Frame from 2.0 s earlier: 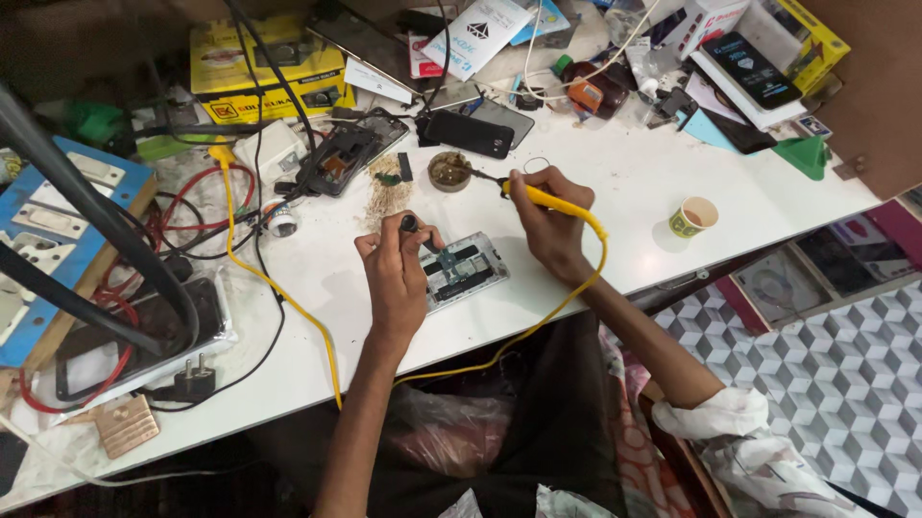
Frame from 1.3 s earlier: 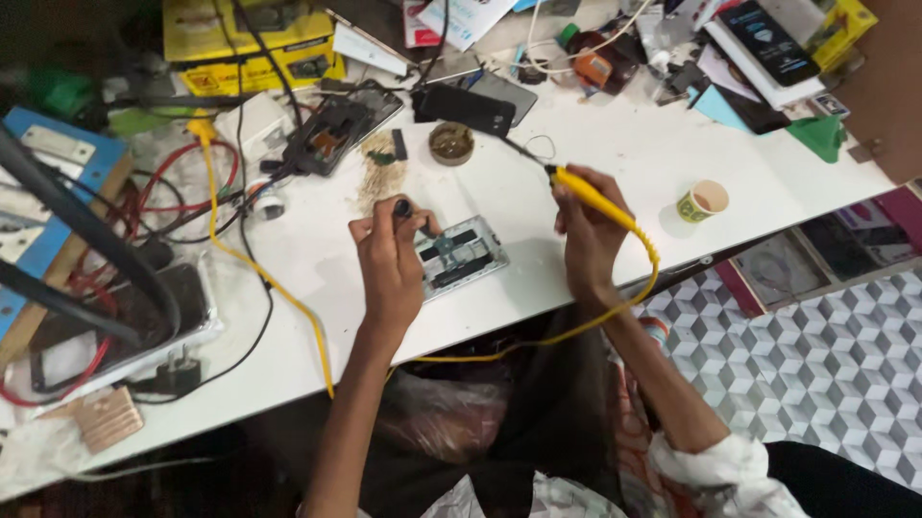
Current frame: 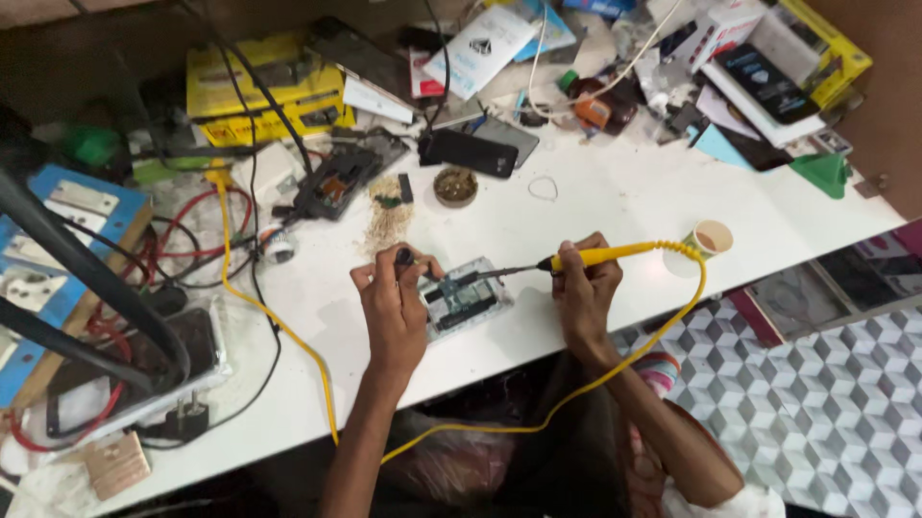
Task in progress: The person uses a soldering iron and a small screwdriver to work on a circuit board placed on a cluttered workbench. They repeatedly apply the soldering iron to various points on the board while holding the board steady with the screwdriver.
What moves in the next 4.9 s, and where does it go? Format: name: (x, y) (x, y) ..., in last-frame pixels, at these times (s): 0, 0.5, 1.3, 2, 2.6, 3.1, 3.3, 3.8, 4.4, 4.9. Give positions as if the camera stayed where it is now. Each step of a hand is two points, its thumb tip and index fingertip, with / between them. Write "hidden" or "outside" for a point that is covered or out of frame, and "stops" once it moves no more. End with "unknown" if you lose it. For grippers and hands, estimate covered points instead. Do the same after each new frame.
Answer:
yellow soldering iron: (573, 259) (571, 261) (568, 268) (564, 261) (536, 254) (537, 227) (547, 204) (534, 199) (543, 199) (540, 191)
right hand: (568, 244)/(572, 263) (562, 244)/(565, 264) (561, 249)/(568, 268) (557, 246)/(563, 266) (513, 241)/(528, 259) (514, 215)/(527, 235) (528, 197)/(538, 199) (513, 195)/(519, 200) (525, 189)/(526, 195) (525, 185)/(522, 189)

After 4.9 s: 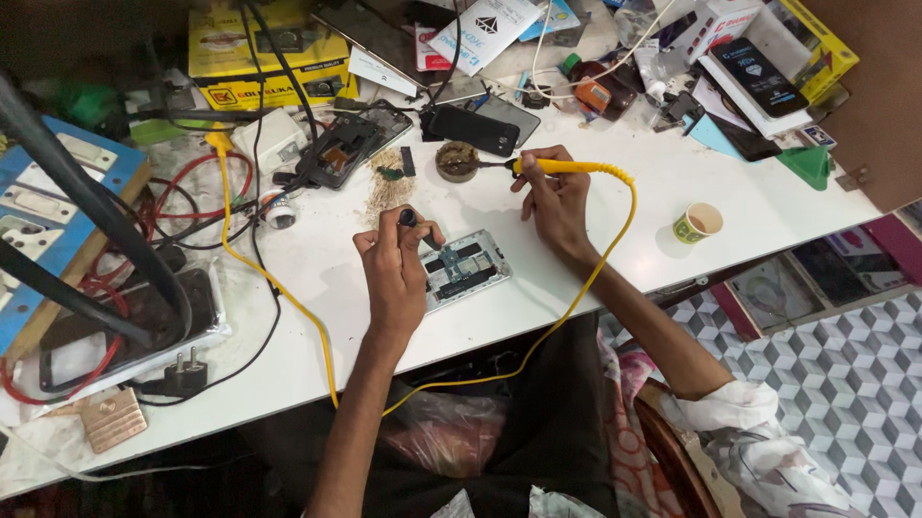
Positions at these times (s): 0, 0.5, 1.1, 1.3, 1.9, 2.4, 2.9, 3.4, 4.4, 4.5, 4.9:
yellow soldering iron: (540, 165) (538, 173) (548, 190) (539, 182) (543, 186) (611, 235) (594, 247) (575, 247) (540, 239) (529, 226) (523, 222)
small black screwdriver: (409, 220) (414, 223) (414, 223) (412, 222) (413, 225) (412, 224) (406, 227) (414, 229) (418, 227) (419, 223) (422, 234)
right hand: (526, 158)/(522, 163) (525, 163)/(524, 170) (532, 172)/(535, 189) (520, 168)/(521, 183) (524, 167)/(526, 183) (610, 237)/(610, 222) (589, 231)/(574, 248) (573, 230)/(558, 247) (510, 232)/(518, 250) (500, 229)/(503, 237) (496, 217)/(502, 232)

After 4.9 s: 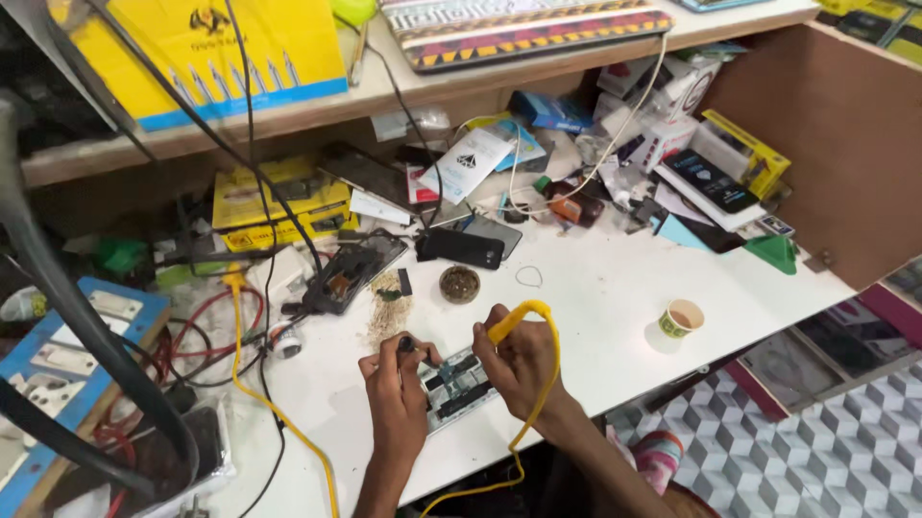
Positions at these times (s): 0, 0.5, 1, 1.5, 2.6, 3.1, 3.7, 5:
yellow soldering iron: (500, 329) (504, 338) (544, 309) (542, 292) (535, 292) (568, 328) (554, 335) (545, 336)
right hand: (474, 326)/(481, 341) (479, 333)/(494, 342) (523, 303)/(526, 305) (525, 287)/(529, 281) (519, 298)/(523, 281) (570, 317)/(561, 330) (546, 322)/(542, 333) (540, 321)/(537, 335)

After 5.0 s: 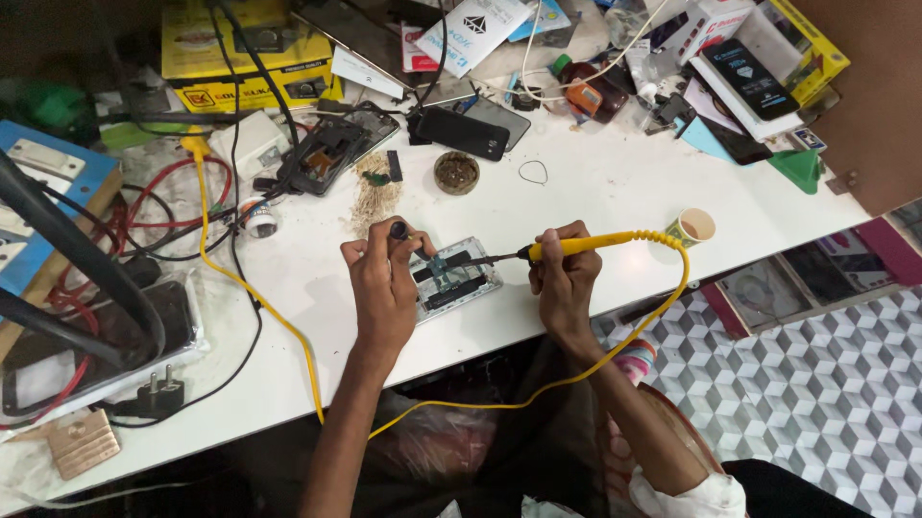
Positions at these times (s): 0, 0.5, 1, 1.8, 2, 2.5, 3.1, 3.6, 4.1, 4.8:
yellow soldering iron: (555, 249) (553, 248) (551, 249) (550, 269) (543, 269) (511, 241) (615, 242) (880, 69) (548, 197) (525, 216)
right hand: (552, 232)/(546, 247) (549, 231)/(543, 246) (549, 233)/(543, 247) (537, 256)/(542, 272) (526, 251)/(531, 270) (489, 235)/(497, 241) (648, 245)/(608, 235) (825, 151)/(836, 134) (556, 192)/(544, 185) (515, 227)/(512, 202)

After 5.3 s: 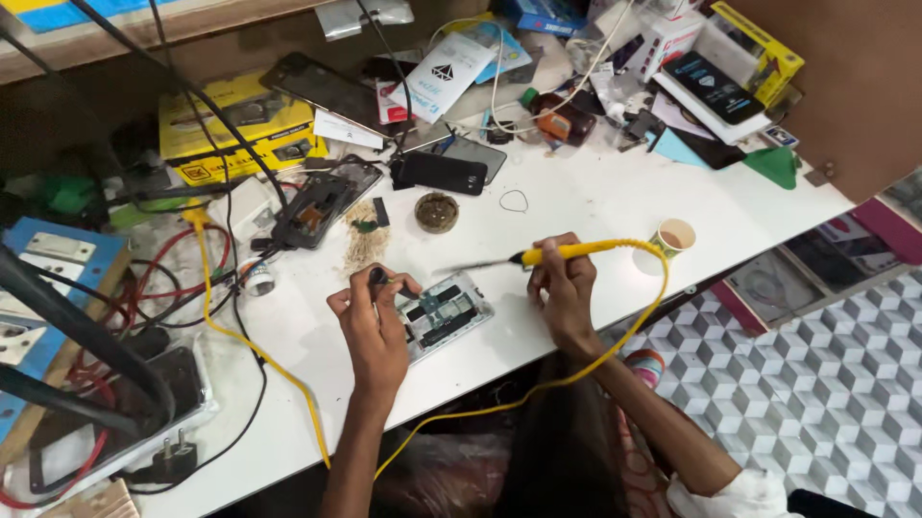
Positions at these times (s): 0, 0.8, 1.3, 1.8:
yellow soldering iron: (546, 255) (524, 281) (545, 268) (534, 275)
right hand: (552, 239)/(538, 249) (514, 271)/(520, 285) (548, 252)/(539, 265) (535, 256)/(528, 272)

